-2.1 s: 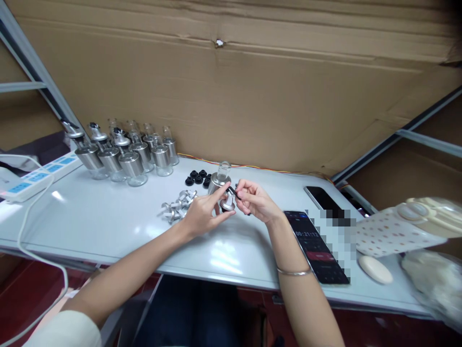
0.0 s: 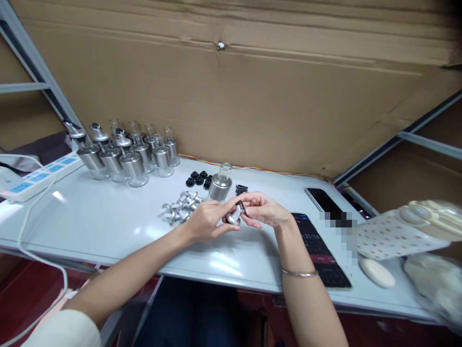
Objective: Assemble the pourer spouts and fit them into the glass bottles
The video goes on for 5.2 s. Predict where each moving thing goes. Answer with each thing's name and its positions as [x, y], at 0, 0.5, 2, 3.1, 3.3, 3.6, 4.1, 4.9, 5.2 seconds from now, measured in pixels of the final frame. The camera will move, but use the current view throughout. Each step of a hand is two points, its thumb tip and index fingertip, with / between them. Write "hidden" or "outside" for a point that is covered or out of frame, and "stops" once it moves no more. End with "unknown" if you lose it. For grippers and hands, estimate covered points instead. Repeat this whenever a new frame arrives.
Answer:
steel-sleeved glass bottle: [221, 185] [221, 185] [221, 188] [223, 192] [223, 192] [223, 187] [149, 166] stops
silver pourer spout: [234, 216] [235, 215] [227, 161] [226, 169] [229, 168] [230, 163] [143, 139] [142, 144] [142, 144]
black spout lever: [241, 206] [243, 206] [230, 151] [229, 159] [230, 157] [233, 152] [140, 127] [140, 135] [140, 135]
left hand: [239, 230]/[242, 196] [239, 228]/[243, 196] [222, 197]/[224, 175] [221, 196]/[223, 191] [223, 196]/[224, 190] [222, 188]/[221, 185] [152, 165]/[146, 162] [178, 190]/[182, 180] [183, 195]/[190, 191]
right hand: [247, 212]/[232, 208] [248, 213]/[232, 208] [229, 155]/[227, 154] [229, 167]/[226, 168] [229, 171]/[225, 165] [235, 175]/[247, 153] [225, 177]/[221, 170] [208, 211]/[197, 207] [207, 211]/[201, 207]

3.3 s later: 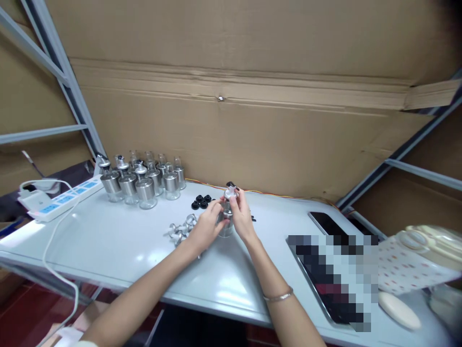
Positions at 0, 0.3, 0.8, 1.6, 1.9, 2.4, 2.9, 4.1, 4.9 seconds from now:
steel-sleeved glass bottle: [226, 215] [225, 210] [161, 190] stops
silver pourer spout: [230, 193] [230, 189] [159, 168] [158, 173] stops
black spout lever: [230, 184] [232, 180] [157, 159] [156, 165] stops
silver pourer spout: hidden hidden hidden [203, 223] [204, 221] [215, 217] [227, 220] stops
small black spout tip: hidden hidden hidden hidden hidden hidden hidden [251, 231] [237, 216]
left hand: [226, 219]/[227, 213] [224, 211]/[223, 208] [164, 189]/[159, 187] [185, 212]/[188, 203] [189, 218]/[195, 214] [217, 224]/[218, 213] [227, 232]/[231, 219] [230, 239]/[227, 229] [230, 237]/[229, 227]
right hand: [231, 196]/[227, 190] [236, 200]/[246, 180] [227, 201]/[224, 195] [212, 234]/[202, 230] [211, 234]/[206, 230] [221, 219]/[219, 217] [231, 215]/[228, 214] [255, 232]/[252, 230] [237, 219]/[239, 214]

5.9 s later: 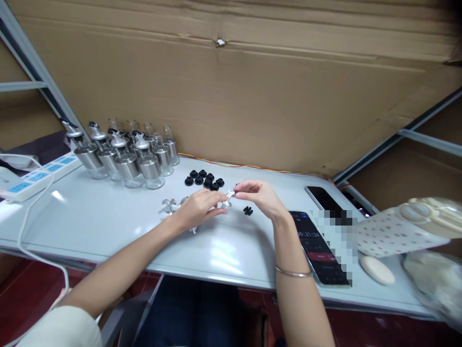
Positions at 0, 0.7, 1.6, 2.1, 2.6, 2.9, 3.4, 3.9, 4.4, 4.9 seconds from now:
silver pourer spout: [228, 199] [228, 199] [224, 194] [236, 179] [236, 182] [234, 182] [238, 181] [232, 184] [230, 187] [228, 190]
round black stopper: [189, 180] [189, 180] [189, 180] [189, 180] [188, 182] [188, 183] [201, 180] [214, 186] [222, 187] [222, 190]
left hand: [227, 213]/[227, 202] [227, 211]/[228, 199] [226, 211]/[221, 197] [183, 178]/[188, 173] [187, 186]/[191, 176] [185, 187]/[191, 179] [203, 184]/[208, 178] [209, 190]/[218, 185] [212, 191]/[218, 187] [217, 195]/[217, 192]
right hand: [234, 195]/[234, 191] [238, 191]/[229, 191] [224, 205]/[219, 190] [235, 184]/[234, 172] [231, 186]/[236, 181] [231, 187]/[236, 181] [235, 181]/[237, 179] [229, 186]/[231, 182] [226, 191]/[230, 185] [224, 194]/[229, 189]

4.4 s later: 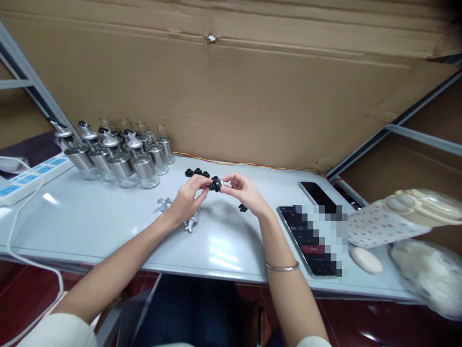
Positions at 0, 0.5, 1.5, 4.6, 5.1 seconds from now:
silver pourer spout: [224, 184] [223, 187] [220, 191] [200, 182] [202, 184]
round black stopper: [216, 184] [215, 187] [214, 190] [203, 186] [205, 185]
left hand: [206, 189]/[213, 185] [211, 193]/[211, 190] [213, 193]/[214, 188] [207, 178]/[207, 178] [206, 178]/[211, 182]

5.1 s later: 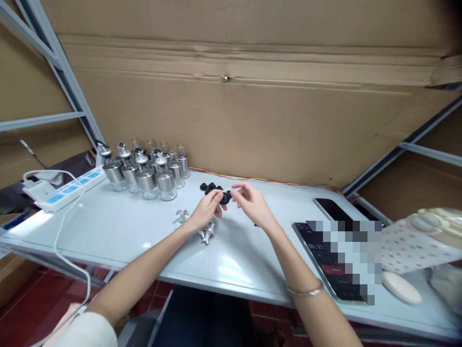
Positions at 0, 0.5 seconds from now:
silver pourer spout: [219, 198] [228, 204]
right hand: [232, 192]/[234, 191] [229, 201]/[228, 199]

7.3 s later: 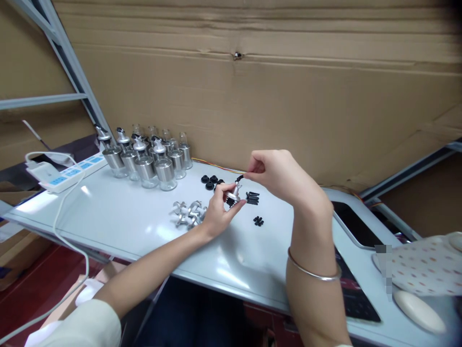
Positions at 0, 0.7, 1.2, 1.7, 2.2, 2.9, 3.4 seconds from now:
right hand: [252, 174]/[257, 179] [250, 179]/[250, 183] [249, 179]/[242, 181] [251, 181]/[245, 184] [249, 176]/[245, 182] [240, 189]/[236, 183] [241, 187]/[234, 182]

